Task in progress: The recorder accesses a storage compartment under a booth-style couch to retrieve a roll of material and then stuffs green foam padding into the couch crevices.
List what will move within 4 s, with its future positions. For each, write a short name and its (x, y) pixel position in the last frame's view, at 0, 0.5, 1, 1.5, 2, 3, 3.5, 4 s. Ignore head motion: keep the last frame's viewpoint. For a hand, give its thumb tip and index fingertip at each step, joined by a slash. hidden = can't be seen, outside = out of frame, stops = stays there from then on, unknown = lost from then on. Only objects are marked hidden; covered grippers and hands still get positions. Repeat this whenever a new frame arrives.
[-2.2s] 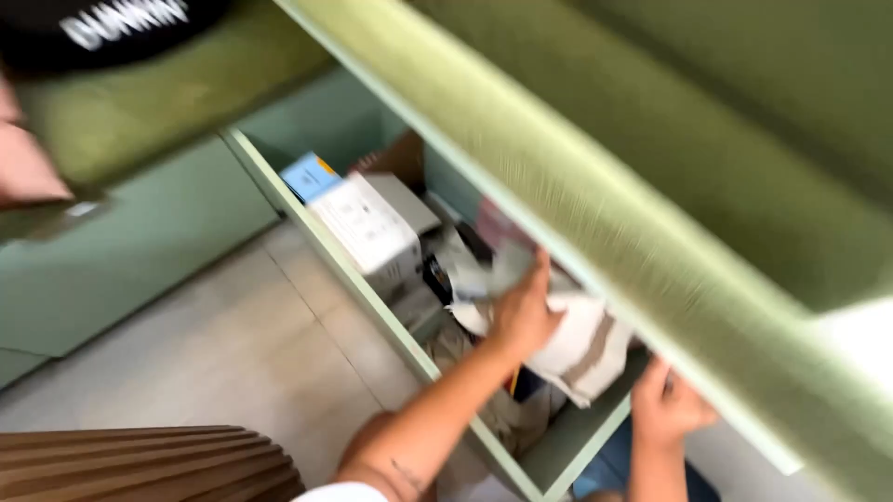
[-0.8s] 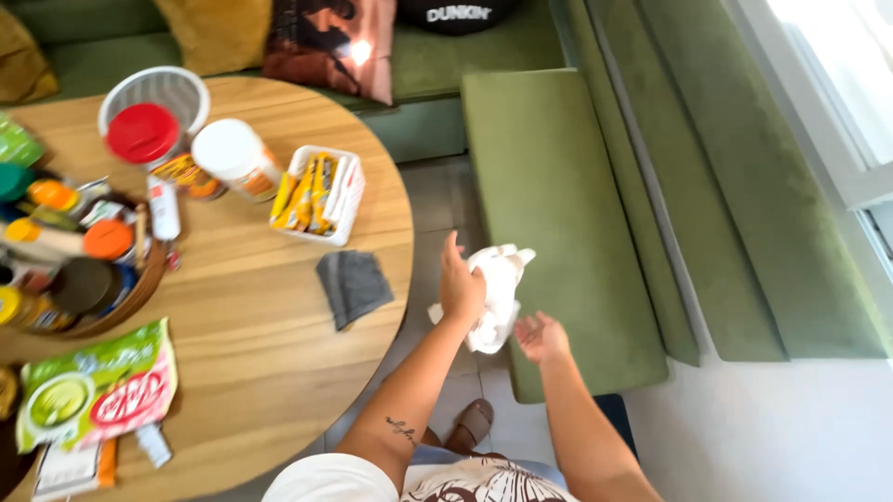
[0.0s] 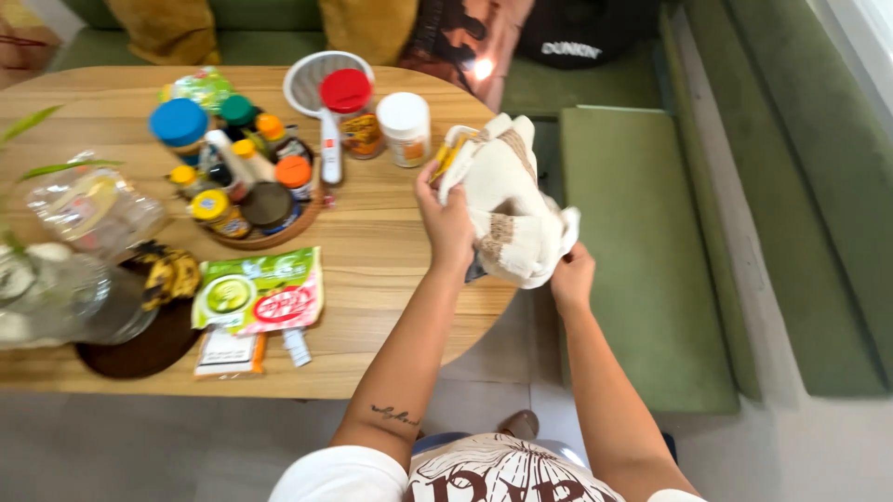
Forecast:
cream towel with brown stripes: (505, 202) (427, 283) (371, 241) (359, 242) (289, 164) (335, 268) (333, 264) (334, 260)
long white strip of material (roll): (467, 153) (400, 212) (334, 170) (391, 196) (338, 182) (400, 225) (399, 218) (369, 245)
left hand: (459, 184)/(439, 160) (399, 238)/(393, 179) (298, 187)/(314, 181) (323, 219)/(300, 205) (310, 199)/(274, 176) (402, 278)/(391, 247) (399, 278)/(388, 248) (362, 242)/(360, 219)
right hand: (546, 244)/(543, 235) (409, 224)/(414, 221) (429, 276)/(436, 214) (444, 206)/(436, 161) (376, 83)/(333, 67) (459, 238)/(457, 231) (489, 207)/(482, 205) (368, 270)/(388, 231)

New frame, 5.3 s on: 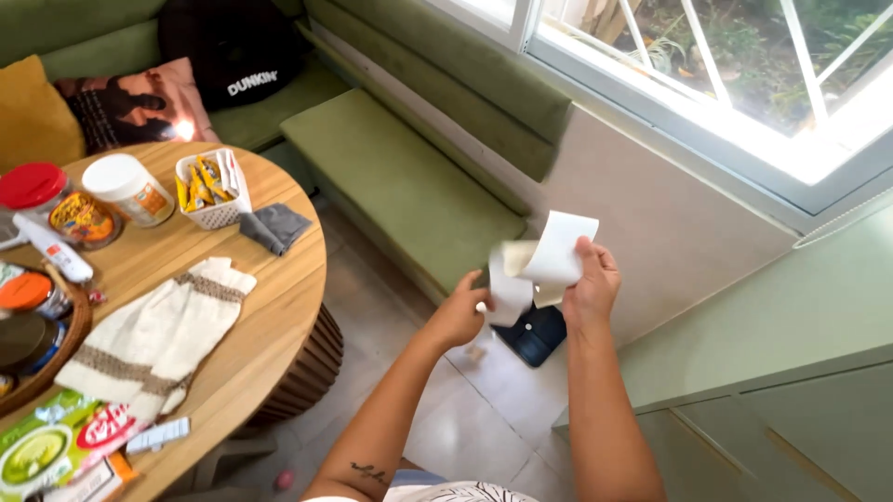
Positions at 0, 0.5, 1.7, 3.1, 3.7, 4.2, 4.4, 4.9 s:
long white strip of material (roll): (541, 261) (512, 339) (405, 264) (372, 284) (359, 267) (377, 270) (372, 272) (349, 272)
left hand: (472, 310)/(491, 301) (477, 309)/(489, 256) (406, 270)/(409, 245) (364, 295)/(393, 265) (357, 269)/(369, 268) (369, 281)/(384, 274) (360, 279)/(378, 276) (352, 276)/(362, 278)
right hand: (593, 241)/(584, 249) (515, 303)/(499, 303) (406, 278)/(414, 281) (411, 292)/(404, 278) (393, 252)/(379, 242) (382, 275)/(385, 271) (373, 280)/(371, 268) (350, 288)/(349, 256)

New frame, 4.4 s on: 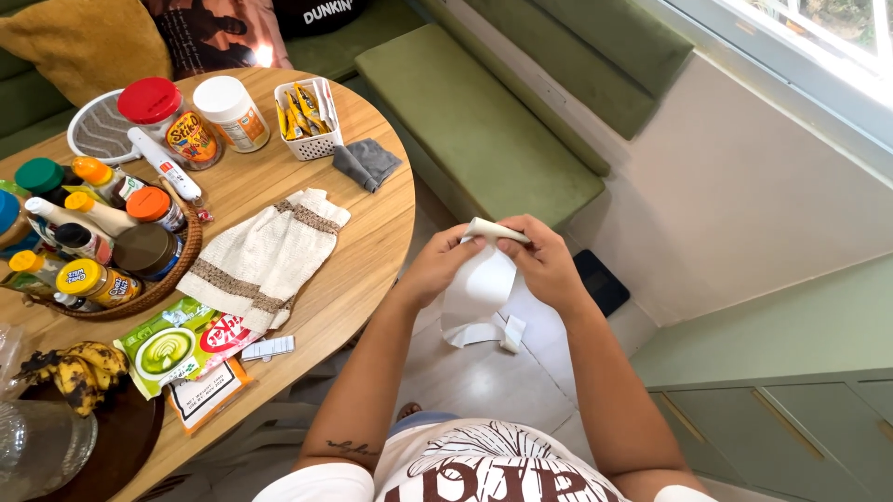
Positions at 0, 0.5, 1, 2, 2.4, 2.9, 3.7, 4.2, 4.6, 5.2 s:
long white strip of material (roll): (494, 234) (477, 232) (482, 240) (531, 241) (525, 247) (520, 240) (514, 239) (516, 236) (517, 233) (523, 225)
left hand: (481, 240)/(494, 238) (479, 236)/(484, 240) (484, 239)/(486, 237) (519, 245)/(531, 244) (531, 239)/(533, 241) (513, 248)/(511, 229) (510, 238)/(513, 233) (509, 238)/(508, 228) (507, 239)/(507, 227) (515, 236)/(514, 218)
right hand: (500, 242)/(496, 229) (481, 249)/(481, 216) (502, 239)/(498, 228) (538, 249)/(544, 232) (536, 251)/(537, 242) (525, 254)/(526, 232) (525, 253)/(521, 237) (530, 246)/(522, 228) (532, 242)/(529, 221) (538, 231)/(537, 213)

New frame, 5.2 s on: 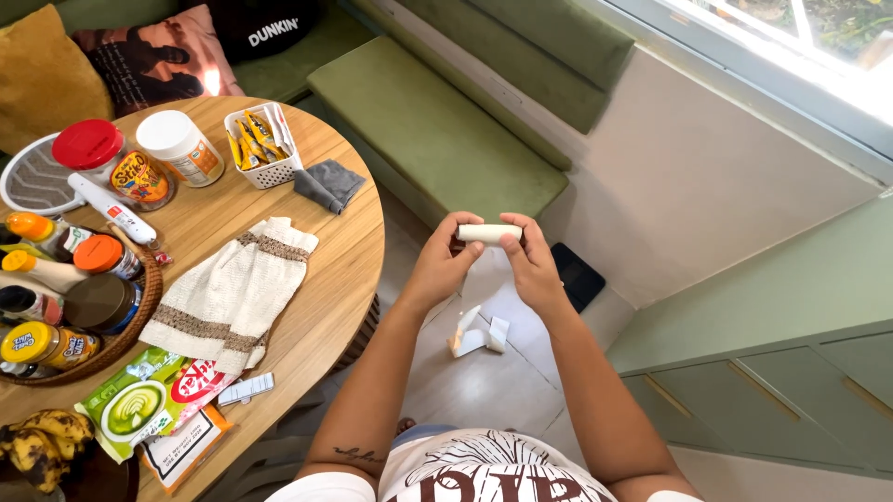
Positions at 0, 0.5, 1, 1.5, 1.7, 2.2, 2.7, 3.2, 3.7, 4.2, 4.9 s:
long white strip of material (roll): (490, 233) (498, 233) (485, 256) (490, 284) (491, 287) (488, 239) (504, 237) stops
left hand: (482, 245)/(480, 226) (487, 233)/(490, 233) (482, 245)/(483, 241) (488, 272)/(478, 241) (490, 270)/(485, 247) (482, 240)/(482, 232) (501, 243)/(507, 228) (501, 247)/(501, 233) (501, 244)/(499, 227) (497, 237)/(495, 218) (498, 236)/(489, 217)
right hand: (505, 237)/(503, 219) (510, 238)/(508, 218) (494, 290)/(490, 235) (492, 320)/(476, 259) (497, 320)/(476, 264) (507, 281)/(494, 237) (518, 243)/(514, 219) (519, 240)/(512, 225) (517, 231)/(511, 226) stops

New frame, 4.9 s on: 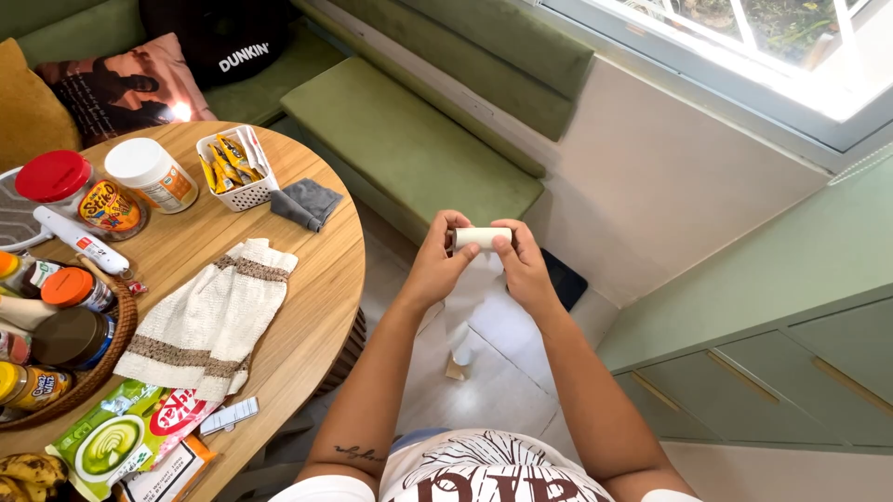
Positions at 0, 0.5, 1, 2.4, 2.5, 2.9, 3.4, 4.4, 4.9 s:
long white strip of material (roll): (483, 238) (482, 238) (482, 232) (486, 255) (485, 255) (486, 255) (489, 253) (490, 255) (493, 260)
left hand: (476, 243)/(466, 224) (481, 247)/(477, 230) (476, 234)/(475, 223) (483, 258)/(477, 246) (480, 252)/(476, 250) (480, 258)/(476, 245) (489, 258)/(483, 248) (480, 252)/(475, 246) (482, 253)/(478, 248)
right hand: (498, 238)/(494, 228) (500, 236)/(493, 223) (504, 236)/(497, 216) (493, 252)/(492, 246) (489, 258)/(491, 243) (497, 256)/(495, 246) (501, 253)/(497, 242) (495, 266)/(502, 237) (512, 259)/(505, 236)

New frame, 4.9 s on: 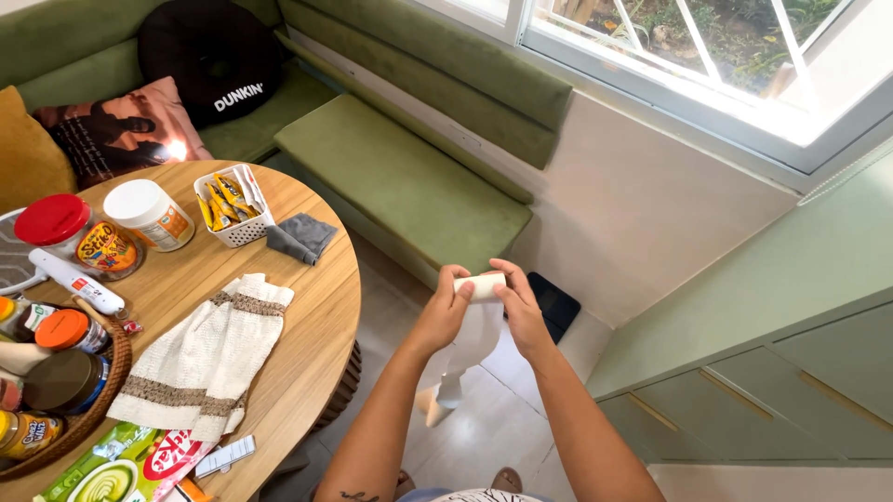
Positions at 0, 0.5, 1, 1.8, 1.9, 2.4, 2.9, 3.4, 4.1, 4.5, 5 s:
long white strip of material (roll): (480, 287) (476, 280) (474, 279) (472, 279) (470, 281) (475, 276) (485, 277) (484, 273) (481, 279) (492, 282) (508, 283)
left hand: (469, 281)/(465, 276) (466, 281)/(460, 266) (469, 285)/(464, 267) (471, 277)/(458, 257) (466, 277)/(457, 267) (474, 273)/(464, 265) (479, 274)/(472, 259) (481, 280)/(474, 261) (482, 274)/(472, 267) (493, 276)/(485, 263) (505, 281)/(495, 273)
right hand: (499, 285)/(491, 264) (488, 283)/(485, 261) (484, 281)/(487, 260) (481, 284)/(480, 269) (480, 289)/(478, 273) (485, 285)/(483, 264) (504, 276)/(494, 257) (508, 270)/(495, 251) (495, 282)/(495, 260) (517, 276)/(507, 252) (525, 285)/(521, 267)

